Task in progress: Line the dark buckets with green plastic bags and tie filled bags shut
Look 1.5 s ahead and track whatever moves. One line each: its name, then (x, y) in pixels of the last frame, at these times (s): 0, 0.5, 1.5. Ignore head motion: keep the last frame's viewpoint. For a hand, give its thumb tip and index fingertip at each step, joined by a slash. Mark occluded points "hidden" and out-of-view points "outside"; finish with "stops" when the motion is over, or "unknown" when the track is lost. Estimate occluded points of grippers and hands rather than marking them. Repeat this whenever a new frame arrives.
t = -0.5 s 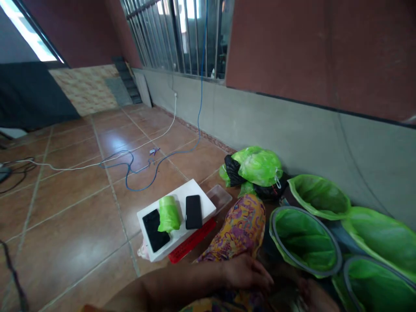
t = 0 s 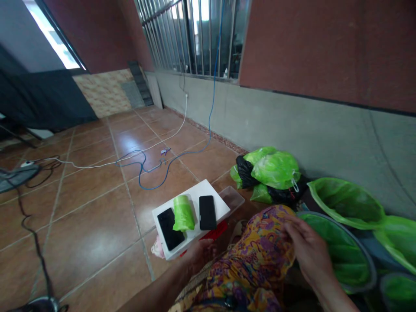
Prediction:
black smartphone: (207, 212) (207, 212) (222, 210)
left hand: (214, 242)/(214, 242) (210, 234)/(209, 230) (210, 216)/(222, 220)
right hand: (283, 223)/(282, 217) (214, 227)/(214, 226) (232, 221)/(229, 218)

